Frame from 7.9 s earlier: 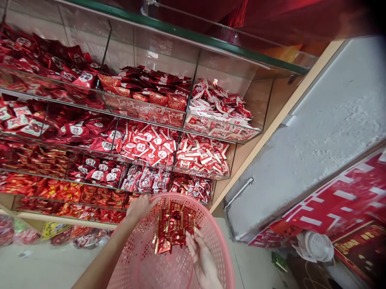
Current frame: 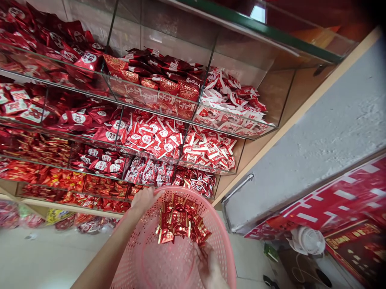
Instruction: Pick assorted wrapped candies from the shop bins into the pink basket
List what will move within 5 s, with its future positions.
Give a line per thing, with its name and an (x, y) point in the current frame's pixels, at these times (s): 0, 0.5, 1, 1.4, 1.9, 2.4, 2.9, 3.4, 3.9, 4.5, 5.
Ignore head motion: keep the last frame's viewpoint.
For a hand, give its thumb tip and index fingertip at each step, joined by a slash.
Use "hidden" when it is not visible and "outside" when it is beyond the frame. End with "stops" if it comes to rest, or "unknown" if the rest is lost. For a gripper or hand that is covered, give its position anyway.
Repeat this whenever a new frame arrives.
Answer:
pink plastic basket: (173, 249) (173, 248) (174, 249) (173, 246) (173, 240) (173, 240) (173, 242) stops
red and gold wrapped candy: hidden (200, 256) (202, 257) (194, 250) (194, 255) (193, 252) stops
red and gold wrapped candy: hidden hidden hidden hidden hidden hidden hidden (193, 187) (208, 245) (204, 239) (202, 244)

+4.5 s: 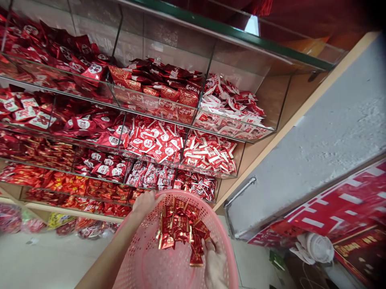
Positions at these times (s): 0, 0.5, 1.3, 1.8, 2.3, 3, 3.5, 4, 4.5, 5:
pink plastic basket: (176, 251) (175, 249) (174, 240) (176, 244) stops
right hand: (208, 240)/(211, 234) (210, 239)/(211, 227) (179, 183)/(176, 182) (207, 187)/(205, 187) (212, 185)/(210, 184) (206, 185)/(203, 180) (202, 192)/(197, 186) (204, 179)/(202, 176) (201, 178)/(199, 174) (202, 185)/(200, 183)

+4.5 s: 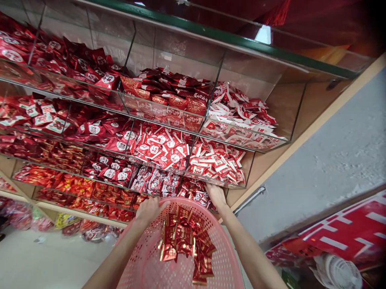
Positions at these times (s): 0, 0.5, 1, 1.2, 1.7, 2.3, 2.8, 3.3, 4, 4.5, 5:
pink plastic basket: (179, 257) (179, 259) (179, 258) (179, 257) (179, 257) (178, 263) (178, 266) (177, 268) (178, 264) (177, 264) (177, 267)
red and gold wrapped candy: hidden hidden hidden hidden hidden (201, 202) (211, 237) (204, 255) (222, 251) (212, 254) (214, 246)
right hand: (207, 186)/(205, 181) (208, 194)/(206, 191) (192, 194)/(187, 193) (191, 194)/(187, 195) (192, 183)/(189, 182) (209, 212)/(206, 213) (221, 253)/(218, 254) (220, 248)/(222, 246) (229, 249)/(230, 240) (215, 252)/(212, 236) (218, 256)/(213, 233)

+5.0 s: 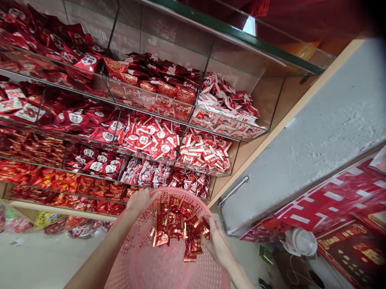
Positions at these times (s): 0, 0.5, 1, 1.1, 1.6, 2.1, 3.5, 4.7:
pink plastic basket: (169, 250) (169, 247) (170, 242) (169, 240) (168, 235) (169, 238) (168, 240) (168, 241)
right hand: (206, 236)/(202, 217) (198, 225)/(196, 216) (197, 196)/(190, 193) (189, 188)/(182, 186) (173, 183)/(173, 176) (175, 178)/(175, 180) (189, 178)/(190, 177) (192, 175)/(194, 175)

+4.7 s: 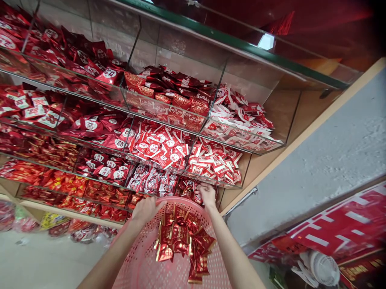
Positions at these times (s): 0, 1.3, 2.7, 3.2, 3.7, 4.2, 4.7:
pink plastic basket: (173, 256) (173, 250) (174, 252) (175, 257) (176, 260) (174, 264) (173, 266)
red and gold wrapped candy: hidden hidden (205, 213) (197, 223) (199, 229) (200, 230) (197, 253)
right hand: (199, 184)/(202, 184) (188, 185)/(191, 190) (212, 212)/(213, 212) (208, 226)/(208, 219) (205, 226)/(203, 220) (198, 231)/(210, 213) (196, 263)/(199, 234)

